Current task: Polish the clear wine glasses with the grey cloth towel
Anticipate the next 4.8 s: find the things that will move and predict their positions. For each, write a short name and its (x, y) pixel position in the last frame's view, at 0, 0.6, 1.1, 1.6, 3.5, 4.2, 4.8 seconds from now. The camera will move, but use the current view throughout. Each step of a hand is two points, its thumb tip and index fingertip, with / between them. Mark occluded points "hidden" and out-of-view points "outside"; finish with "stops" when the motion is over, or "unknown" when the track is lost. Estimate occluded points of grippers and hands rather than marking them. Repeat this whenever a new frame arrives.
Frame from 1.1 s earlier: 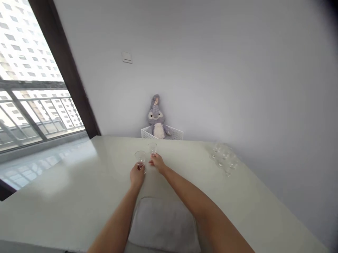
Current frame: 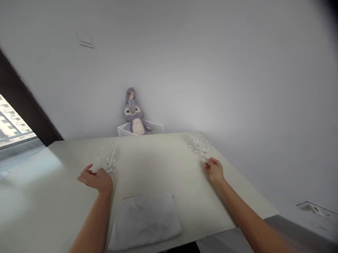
clear wine glass: (203, 151) (179, 155) (179, 155) (150, 164) (94, 190) (95, 188) (94, 187)
clear wine glass: (198, 145) (198, 145) (187, 146) (165, 150) (103, 172) stops
clear wine glass: (193, 140) (193, 140) (193, 140) (193, 140) (193, 140) (157, 144) (118, 144)
left hand: (101, 173)/(94, 165) (113, 170)/(115, 162) (154, 170)/(152, 161) (152, 172)/(153, 169) (103, 194)/(97, 190) (99, 197)/(96, 194) (94, 204)/(92, 199)
right hand: (206, 161)/(209, 159) (196, 157)/(198, 151) (184, 152)/(186, 149) (162, 157)/(163, 156) (193, 146)/(196, 141) (155, 150)/(155, 150) (118, 152)/(117, 150)

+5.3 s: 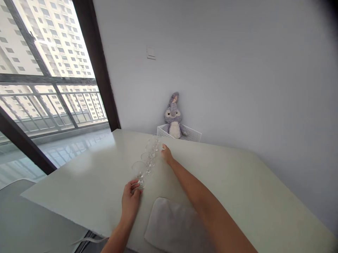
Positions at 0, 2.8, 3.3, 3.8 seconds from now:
grey cloth towel: (173, 226) (186, 206) (327, 247) (245, 226)
right hand: (162, 150)/(161, 144) (205, 239)/(194, 214) (320, 243)/(316, 233) (244, 240)/(232, 223)

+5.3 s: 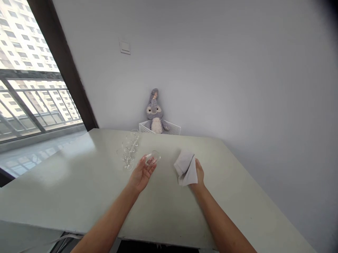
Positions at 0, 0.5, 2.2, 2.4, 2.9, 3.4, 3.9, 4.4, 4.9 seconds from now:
grey cloth towel: (186, 167) (172, 175) (160, 187) (166, 180) (174, 178) (183, 158) (181, 172) (170, 179) (168, 188)
clear wine glass: (151, 160) (162, 161) (163, 171) (168, 166) (172, 168) (165, 154) (175, 167) (177, 161) (163, 164)
left hand: (145, 159)/(147, 157) (163, 162)/(162, 156) (163, 163)/(167, 164) (162, 165)/(164, 159) (163, 169)/(166, 168) (156, 162)/(156, 163) (167, 171)/(169, 169) (168, 174)/(174, 172) (169, 168)/(165, 160)
right hand: (193, 160)/(184, 160) (171, 169)/(169, 161) (162, 183)/(161, 172) (172, 169)/(169, 168) (177, 177)/(172, 173) (180, 168)/(177, 158) (187, 159)/(179, 161) (174, 167)/(172, 165) (166, 172)/(167, 174)

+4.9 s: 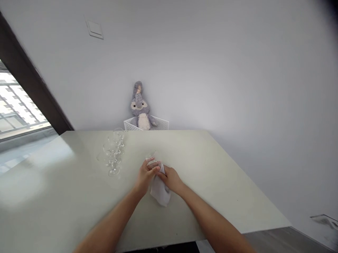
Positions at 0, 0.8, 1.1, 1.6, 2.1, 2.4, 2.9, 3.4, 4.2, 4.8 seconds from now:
grey cloth towel: (160, 188) (156, 193) (163, 198) (163, 198) (163, 198) (153, 188) (163, 175) (174, 162) (165, 179) (168, 175)
clear wine glass: (152, 164) (134, 157) (157, 162) (192, 135) stops
clear wine glass: (109, 161) (109, 161) (109, 161) (109, 161) (109, 161) (109, 161) (107, 161) (152, 158) (162, 164) (162, 164)
left hand: (159, 167)/(155, 159) (144, 159)/(132, 154) (160, 171)/(151, 158) (159, 171)/(157, 161) (149, 163)/(148, 159) (116, 167)/(117, 167) (93, 171)/(107, 165) (146, 158)/(144, 156) (164, 168)/(163, 158) (162, 167)/(163, 159)
right hand: (157, 172)/(157, 174) (158, 172)/(156, 165) (159, 163)/(158, 163) (189, 137)/(190, 138) (175, 152)/(173, 153) (152, 195)/(150, 190) (170, 164)/(166, 169) (182, 161)/(177, 163) (168, 169)/(165, 173) (171, 166)/(166, 172)

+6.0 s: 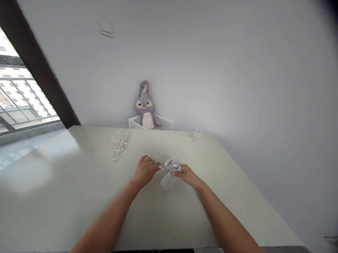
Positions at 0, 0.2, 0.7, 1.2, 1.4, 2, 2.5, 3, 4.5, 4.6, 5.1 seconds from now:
grey cloth towel: (170, 176) (175, 158) (170, 163) (171, 170) (169, 167) (164, 182) (160, 169) (157, 190) stops
clear wine glass: (166, 166) (162, 157) (172, 171) (172, 161) (173, 161) (158, 162) (148, 162) (154, 166) (201, 141) stops
left hand: (159, 167)/(161, 165) (153, 163)/(154, 160) (164, 173)/(167, 172) (164, 171)/(166, 164) (164, 174)/(170, 167) (165, 165)/(161, 160) (152, 157)/(147, 156) (163, 169)/(154, 158) (169, 180)/(173, 175) (168, 180)/(173, 175) (146, 159)/(143, 151)
right hand: (173, 171)/(171, 174) (182, 161)/(178, 161) (174, 166)/(169, 164) (178, 162)/(171, 161) (170, 167)/(167, 163) (161, 176)/(158, 175) (162, 179)/(158, 172) (165, 176)/(163, 168) (198, 145)/(199, 146) (198, 145)/(199, 146) (183, 156)/(182, 157)

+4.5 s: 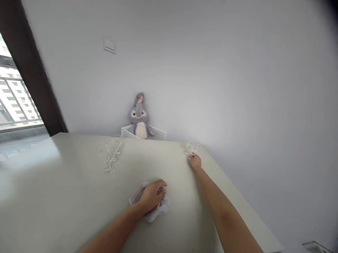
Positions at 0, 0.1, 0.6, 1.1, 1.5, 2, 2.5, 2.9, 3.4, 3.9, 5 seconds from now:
grey cloth towel: (152, 204) (152, 204) (152, 204) (143, 193) (157, 185) (160, 180) (162, 182) (161, 182) (158, 185) (161, 182) (163, 179)
clear wine glass: (108, 160) (108, 160) (108, 160) (109, 158) (109, 159) (148, 172) (155, 175) (155, 178) (154, 177) (155, 177) (159, 173)
left hand: (164, 191)/(168, 186) (164, 191)/(168, 187) (142, 169)/(139, 161) (101, 166)/(107, 164) (99, 163)/(109, 161) (154, 173)/(151, 164) (159, 182)/(159, 168) (154, 178)/(161, 169) (156, 177)/(159, 171) (157, 178)/(160, 171) (154, 177)/(157, 170)
right hand: (191, 156)/(191, 157) (191, 156)/(191, 157) (178, 167)/(177, 168) (145, 204)/(145, 203) (162, 178)/(160, 180) (166, 177)/(162, 170) (167, 178)/(160, 182) (159, 191)/(155, 187) (164, 180)/(157, 183) (163, 182)/(157, 186) (167, 176)/(162, 181)

